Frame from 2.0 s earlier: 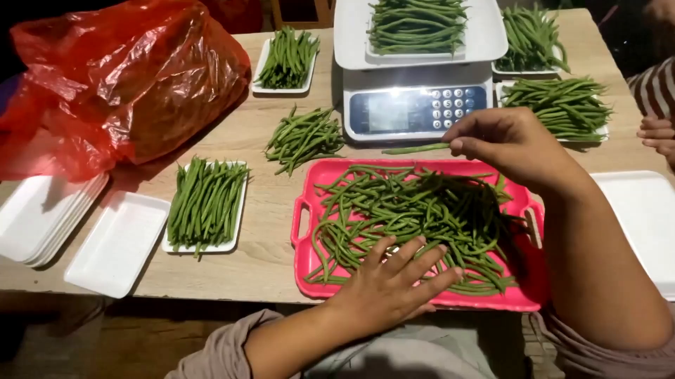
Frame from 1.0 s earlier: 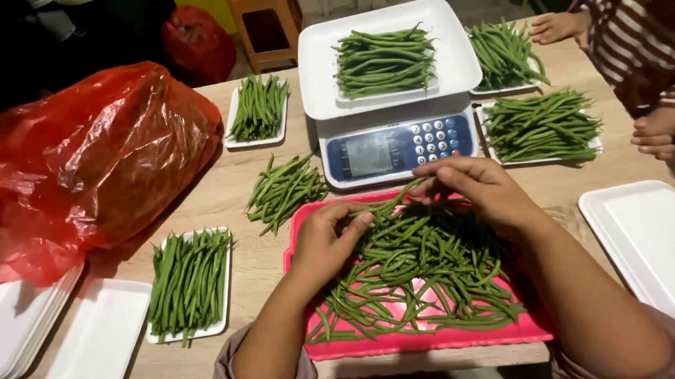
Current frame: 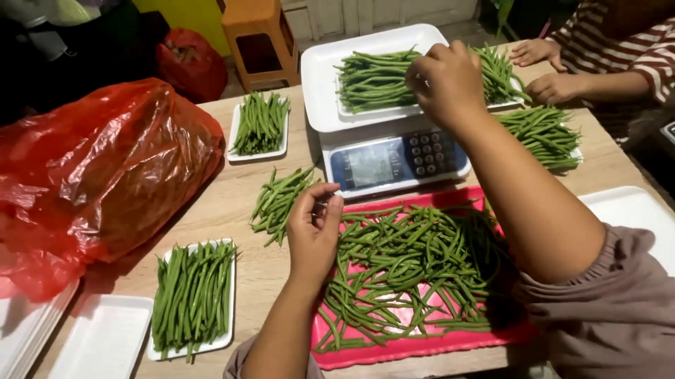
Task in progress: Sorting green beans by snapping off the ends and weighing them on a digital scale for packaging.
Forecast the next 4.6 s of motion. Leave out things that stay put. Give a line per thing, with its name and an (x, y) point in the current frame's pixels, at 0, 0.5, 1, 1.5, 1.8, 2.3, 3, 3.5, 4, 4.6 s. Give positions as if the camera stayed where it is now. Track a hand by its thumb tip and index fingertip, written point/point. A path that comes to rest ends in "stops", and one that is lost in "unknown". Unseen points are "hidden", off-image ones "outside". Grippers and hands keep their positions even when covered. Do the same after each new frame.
left hand: (337, 199)/(338, 189) (329, 196)/(333, 190) (337, 194)/(343, 195) (372, 222)/(367, 221) (402, 260)/(391, 251) (405, 265)/(392, 255) (403, 244)/(398, 247) (400, 243)/(393, 242) (393, 238)/(385, 240) (395, 239)/(383, 242)
right hand: (413, 82)/(412, 80) (414, 79)/(406, 76) (438, 163)/(431, 157) (443, 204)/(435, 205) (429, 238)/(423, 229) (415, 268)/(405, 245) (413, 251)/(411, 247) (416, 244)/(407, 236) (416, 247)/(416, 240) (418, 242)/(413, 234)

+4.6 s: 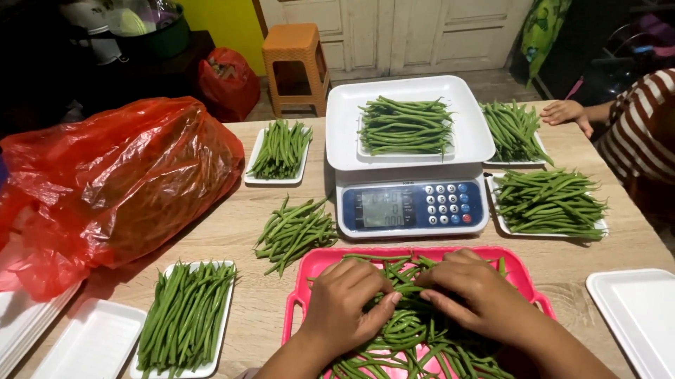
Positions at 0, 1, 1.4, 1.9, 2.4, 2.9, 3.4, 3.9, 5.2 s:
left hand: (399, 292)/(386, 293) (390, 286)/(377, 293) (390, 288)/(378, 293) (388, 287)/(378, 293) (387, 286)/(376, 292) (400, 290)/(395, 287) (405, 295)/(392, 292) (406, 297)/(392, 295) (387, 284)/(385, 286)
right hand: (423, 297)/(418, 287) (425, 298)/(427, 296) (426, 299)/(428, 297) (426, 298)/(428, 297) (427, 298)/(429, 296) (427, 298)/(428, 295) (419, 308)/(411, 296) (422, 303)/(426, 302) (461, 290)/(461, 263)

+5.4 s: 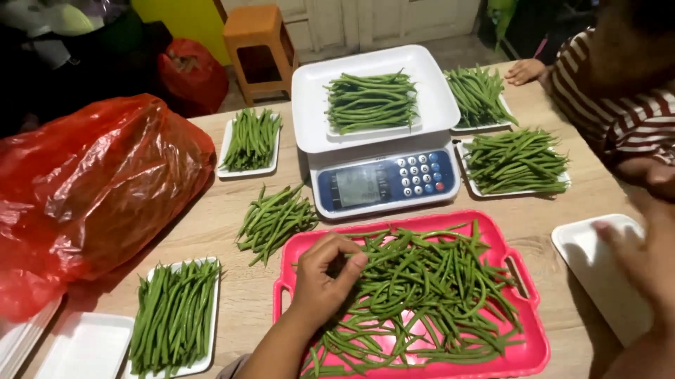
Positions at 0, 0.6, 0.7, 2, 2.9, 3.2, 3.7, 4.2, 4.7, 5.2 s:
slender green bean: (374, 256) (372, 252) (372, 252) (377, 251) (380, 244) (378, 243) (383, 247) (377, 232) (360, 221) (389, 75)
empty white foam tray: (610, 276) (615, 285) (610, 281) (599, 262) (600, 255) (640, 272) stops
left hand: (363, 255)/(362, 259) (365, 253)/(361, 257) (366, 254)/(362, 258) (369, 254)/(367, 257) (371, 246)/(369, 249) (369, 244)/(366, 245) (371, 250)/(369, 251) (365, 239)/(362, 236) (348, 226)/(346, 224) (348, 228)/(348, 219)

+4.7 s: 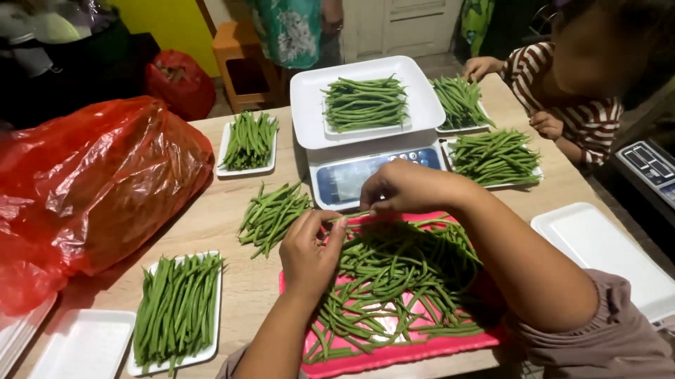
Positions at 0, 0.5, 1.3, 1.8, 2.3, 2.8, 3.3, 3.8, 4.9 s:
slender green bean: (353, 216) (376, 85) (360, 88) hidden hidden hidden hidden hidden hidden
left hand: (343, 219)/(340, 217) (343, 221)/(342, 213) (341, 220)/(342, 214) (355, 230)/(356, 233) (378, 264)/(375, 254) (376, 264)/(376, 248) (378, 259)/(373, 253) (374, 260)/(368, 250) (340, 235)/(338, 225)
right hand: (370, 212)/(366, 212) (396, 86)/(386, 84) (373, 81)/(368, 77) (406, 200)/(396, 192) (409, 254)/(402, 244) (404, 252)/(396, 237) (405, 246)/(391, 237) (405, 230)/(398, 226) (411, 246)/(410, 236)

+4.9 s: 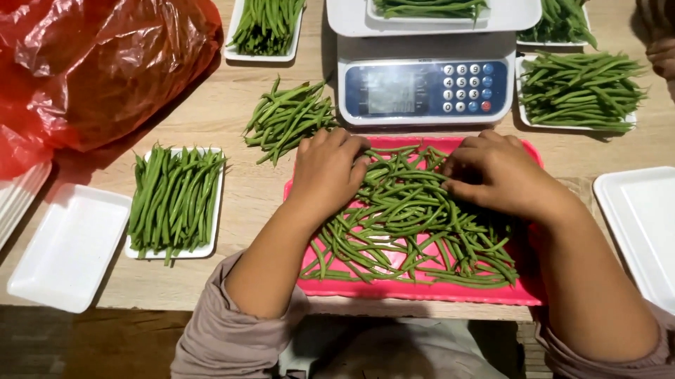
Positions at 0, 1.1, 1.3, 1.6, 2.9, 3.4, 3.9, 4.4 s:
curved green bean: hidden (357, 107) (356, 105) (339, 102) (328, 121) hidden hidden hidden
long bent green bean: hidden hidden hidden hidden (400, 160) (408, 149) (411, 146) (430, 130)
left hand: (366, 160)/(365, 147) (349, 122)/(352, 109) (356, 127)/(351, 113) (345, 119)/(340, 96) (322, 103)/(328, 91) (385, 151)/(390, 125) (387, 158)/(397, 140) (357, 127)/(363, 132)
right hand: (448, 187)/(448, 176) (436, 197)/(431, 186) (435, 193)/(435, 180) (433, 227)/(419, 179) (433, 158)/(435, 156) (433, 158)/(423, 133) (442, 144)/(447, 140) (467, 127)/(473, 136)

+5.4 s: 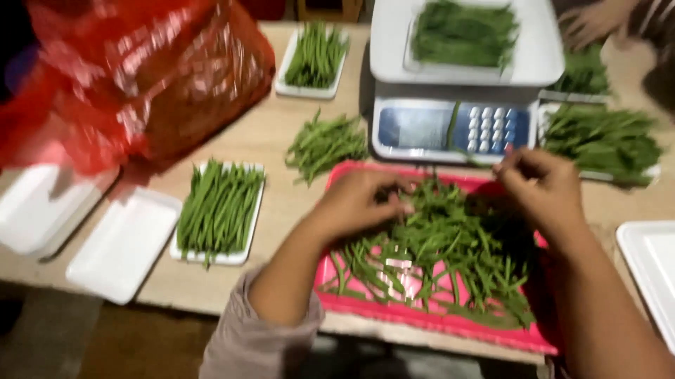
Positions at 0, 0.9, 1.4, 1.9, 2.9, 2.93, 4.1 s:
long bent green bean: (456, 147) (447, 175) (444, 172) (447, 179) (438, 151) (437, 151) (427, 185)
left hand: (410, 208)/(411, 190) (409, 183)/(410, 174) (420, 202)/(415, 158) (411, 190)/(408, 182) (392, 163)/(398, 159) (392, 162)/(399, 159) (393, 155)/(393, 163)
right hand: (497, 167)/(503, 180) (481, 178)/(491, 183) (475, 182)/(488, 191) (479, 181)/(491, 189) (482, 174)/(486, 170) (482, 174)/(486, 169) (471, 180)/(457, 178)

